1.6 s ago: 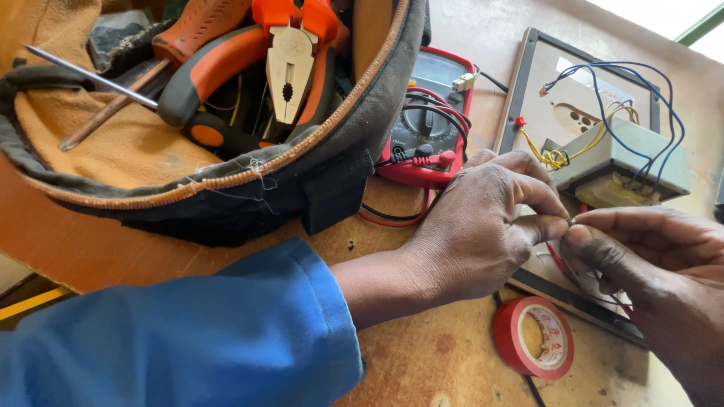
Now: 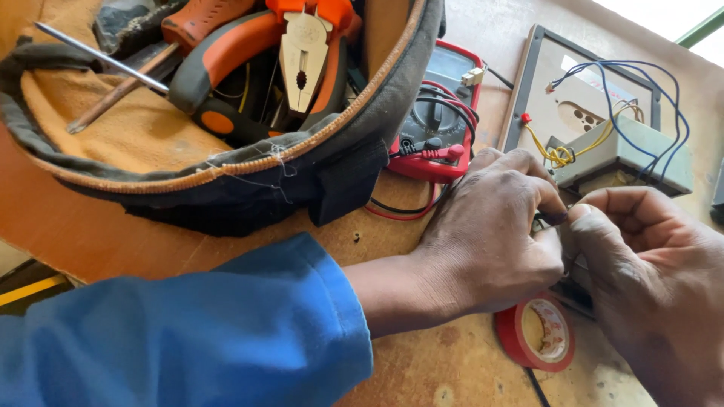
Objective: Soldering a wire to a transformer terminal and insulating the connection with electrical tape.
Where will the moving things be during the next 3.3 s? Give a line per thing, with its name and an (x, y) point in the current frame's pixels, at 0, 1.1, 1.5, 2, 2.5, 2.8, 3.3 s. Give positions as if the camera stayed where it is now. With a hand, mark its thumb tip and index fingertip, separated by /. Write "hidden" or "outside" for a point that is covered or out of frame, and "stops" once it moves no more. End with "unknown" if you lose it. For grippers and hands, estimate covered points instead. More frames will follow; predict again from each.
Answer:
left hand: (556, 231)/(567, 222) (551, 230)/(554, 254) (558, 234)/(555, 252) (564, 244)/(569, 252) (545, 238)/(572, 236) (554, 220)/(575, 232) (549, 228)/(568, 236)
right hand: (580, 209)/(580, 210) (589, 219)/(579, 201) (583, 230)/(573, 207) (582, 229)/(576, 236) (623, 203)/(607, 194) (609, 239)/(585, 210) (622, 192)/(618, 209)

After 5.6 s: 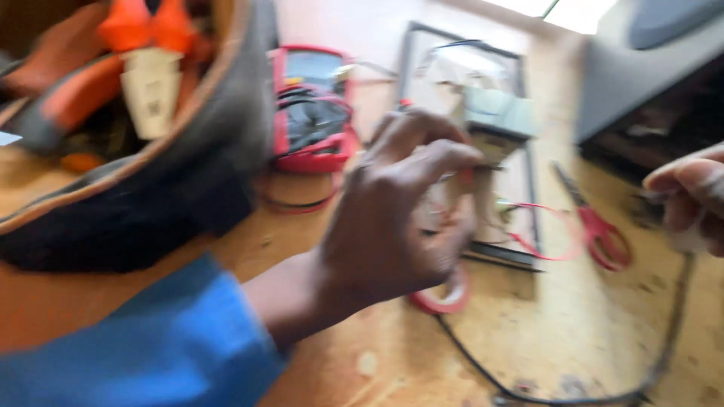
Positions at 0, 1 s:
left hand: (459, 202)/(478, 163) outside
right hand: (686, 163)/(650, 182) outside

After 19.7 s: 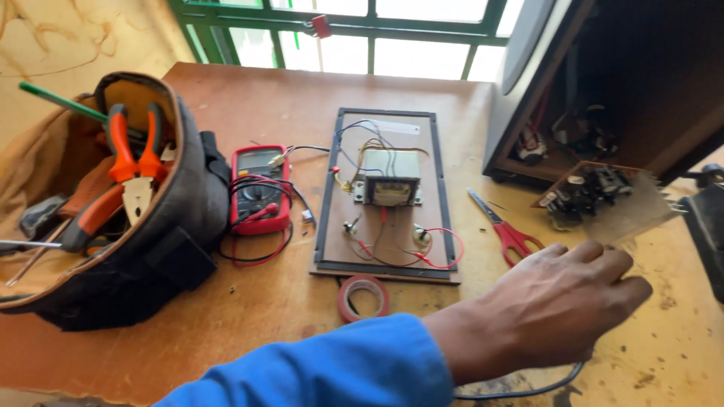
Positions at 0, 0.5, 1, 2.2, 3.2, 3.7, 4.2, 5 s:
red electrical tape roll: (363, 298) (363, 298) (363, 298) (363, 298) (363, 298) (363, 298) (352, 285) (362, 206)
thin dark lead wire: (379, 249) (379, 249) (356, 218) (368, 221) (361, 214) (352, 214) (352, 214) hidden
left hand: (592, 309)/(619, 301) (339, 190)/(348, 179) (344, 214)/(349, 214) (352, 218)/(349, 223) (361, 215)/(363, 219) (326, 193)/(335, 158) (330, 178)/(326, 169) (335, 195)/(358, 217)

